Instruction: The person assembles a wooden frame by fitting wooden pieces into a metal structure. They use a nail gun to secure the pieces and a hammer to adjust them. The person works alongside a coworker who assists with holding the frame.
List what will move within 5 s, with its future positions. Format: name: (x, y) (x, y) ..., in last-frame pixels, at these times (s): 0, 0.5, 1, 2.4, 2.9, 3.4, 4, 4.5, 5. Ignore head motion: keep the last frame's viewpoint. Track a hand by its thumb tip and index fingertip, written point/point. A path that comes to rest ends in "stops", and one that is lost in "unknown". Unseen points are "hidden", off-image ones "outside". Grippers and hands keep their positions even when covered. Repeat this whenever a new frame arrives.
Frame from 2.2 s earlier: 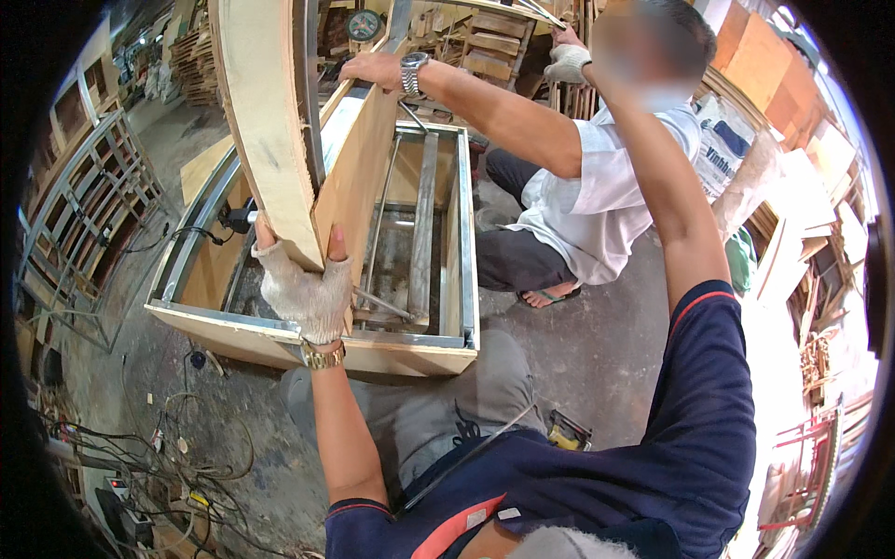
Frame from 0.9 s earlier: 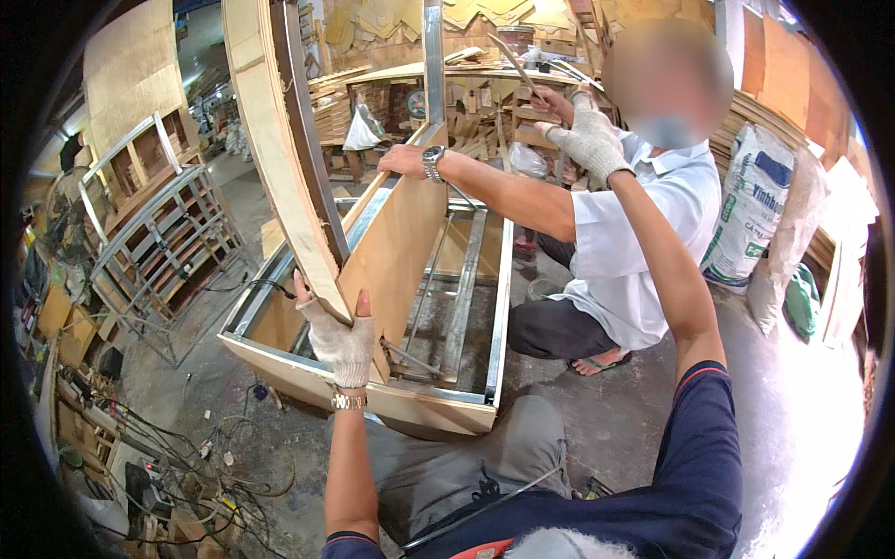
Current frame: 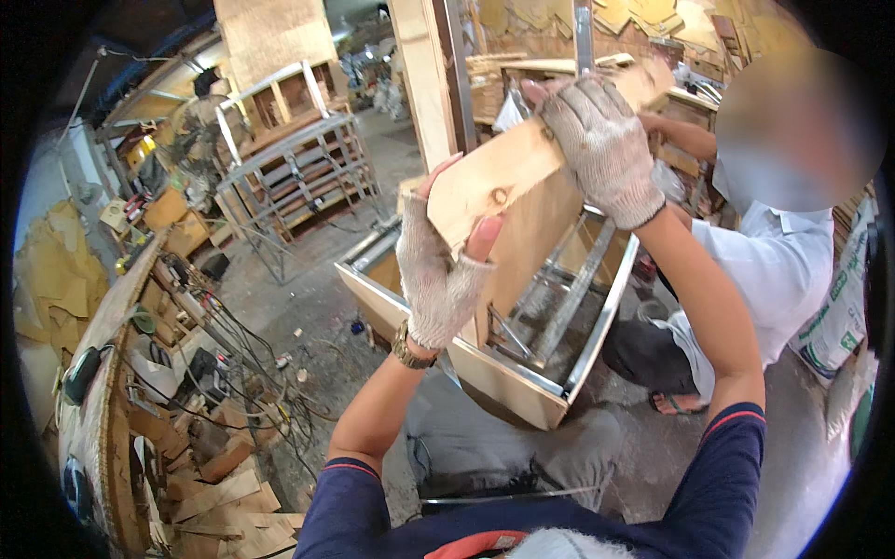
curved plywood strip: (538, 147) (419, 42) (450, 48) (441, 137) (429, 72) (431, 78) (433, 84) stops
left hand: (491, 212)/(440, 156) (313, 9)/outside outside outside outside outside outside outside outside
right hand: (556, 132)/(531, 86) (554, 129)/(551, 97) (463, 65)/(465, 44) (455, 226)/(475, 193) (450, 232)/(474, 199) (451, 232)/(476, 201) (452, 230)/(475, 212) (450, 231)/(473, 200) (448, 234)/(469, 205)

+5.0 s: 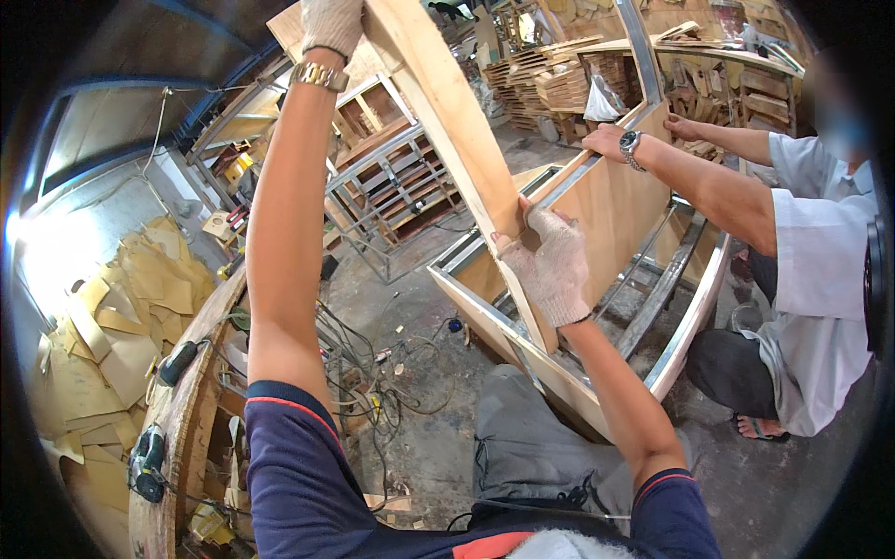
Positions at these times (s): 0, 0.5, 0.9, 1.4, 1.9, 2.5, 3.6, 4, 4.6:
curved plywood strip: (450, 101) (423, 103) (427, 116) (441, 118) (516, 49) (599, 116) (530, 167) (507, 185) (485, 175)
left hand: outside outside outside outside outside (386, 8)/(420, 12) outside outside outside
right hand: (499, 243)/(521, 211) (486, 244)/(506, 206) (486, 244)/(504, 208) (488, 242)/(511, 203) (520, 218)/(545, 187) (603, 354)/(629, 316) unknown

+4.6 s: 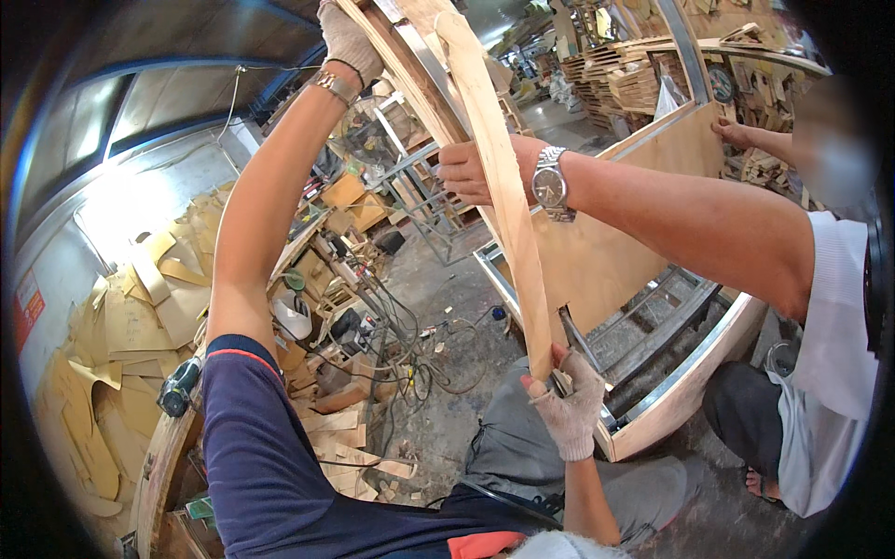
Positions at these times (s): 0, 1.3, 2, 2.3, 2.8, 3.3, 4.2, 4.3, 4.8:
curved plywood strip: (499, 168) (501, 119) (450, 100) (452, 97) (454, 104) (478, 147) (427, 160) (428, 163) (432, 167)
right hand: (522, 382)/(546, 351) (524, 299)/(562, 274) (504, 222)/(531, 193) (503, 222)/(530, 193) (501, 219)/(531, 191) (498, 219)/(529, 188) (534, 349)/(562, 323) (533, 353)/(560, 328) (530, 368)/(552, 349)

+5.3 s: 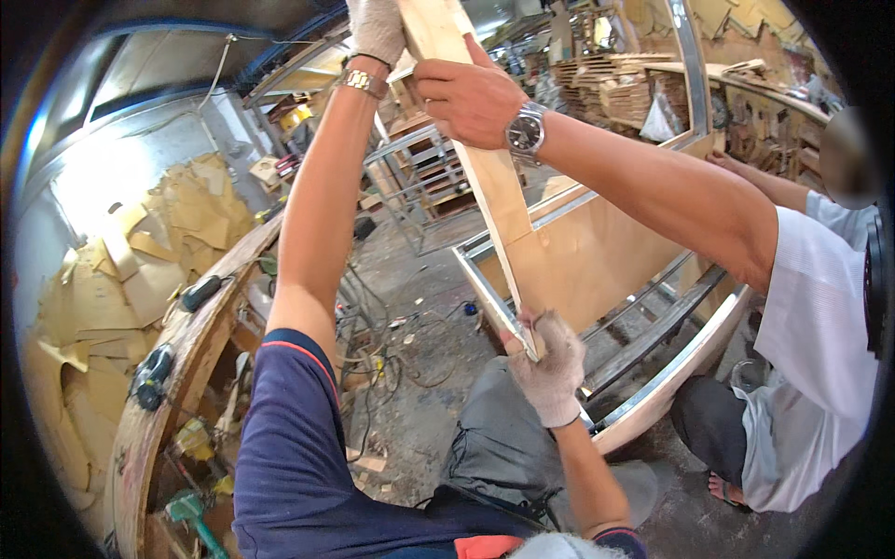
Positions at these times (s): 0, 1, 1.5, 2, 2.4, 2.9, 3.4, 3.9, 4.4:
curved plywood strip: (482, 157) (495, 28) (495, 28) (480, 31) (493, 61) outside (449, 26) (433, 37) (430, 43)
left hand: outside outside outside outside outside (427, 25)/(448, 41) (458, 59)/(459, 72) (452, 70)/(474, 80) (455, 76)/(479, 85)
right hand: (504, 335)/(524, 314) outside outside (493, 113)/(470, 106) (495, 152)/(451, 120) (386, 19)/outside (379, 12)/outside (372, 11)/(447, 4) (373, 18)/outside

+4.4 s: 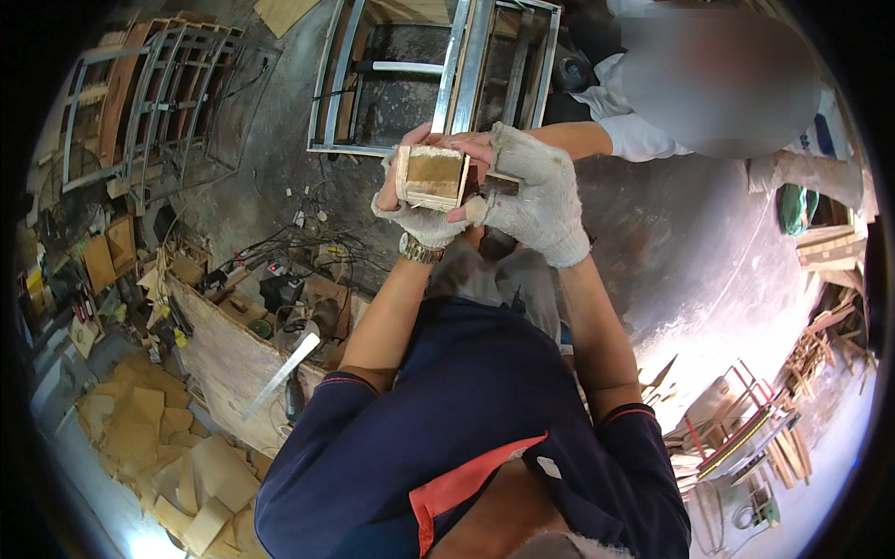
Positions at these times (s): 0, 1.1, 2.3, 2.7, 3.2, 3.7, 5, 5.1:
curved plywood strip: (464, 182) (441, 192) (483, 193) (471, 127) (451, 148) (450, 158) (378, 138) (379, 139)
left hand: (462, 171)/(425, 130) (460, 180)/(392, 146) (428, 169)/(429, 125) (481, 150)/(416, 102) (448, 132)/(359, 91) (416, 121)/(416, 93) (387, 188)/(393, 103) (382, 184)/(393, 103)
right hand: (450, 218)/(453, 142) (484, 222)/(506, 161) (438, 229)/(456, 147) (486, 179)/(499, 95) (561, 287)/(568, 262) (534, 287)/(540, 267) (434, 163)/(441, 144) (433, 164)/(441, 143)

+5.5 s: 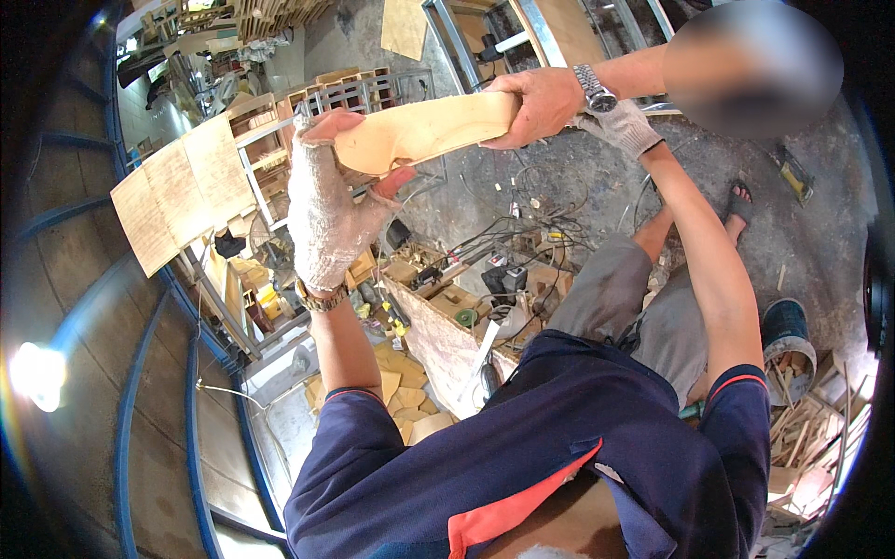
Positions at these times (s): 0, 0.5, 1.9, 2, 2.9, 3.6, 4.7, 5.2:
curved plywood strip: (454, 123) (455, 121) (460, 135) (462, 135) (497, 107) (513, 140) (496, 158) (497, 162)
left hand: (409, 166)/(353, 112) (411, 173)/(350, 111) (420, 179)/(351, 131) (419, 180)/(352, 131) (425, 136)/(378, 99) (446, 163)/(381, 121) (426, 169)/(374, 145) (428, 170)/(386, 147)
right hand: (574, 123)/(573, 94) (577, 123)/(571, 101) (576, 121)/(570, 102) (579, 123)/(572, 106) (581, 114)/(574, 87) (593, 132)/(585, 100) stops

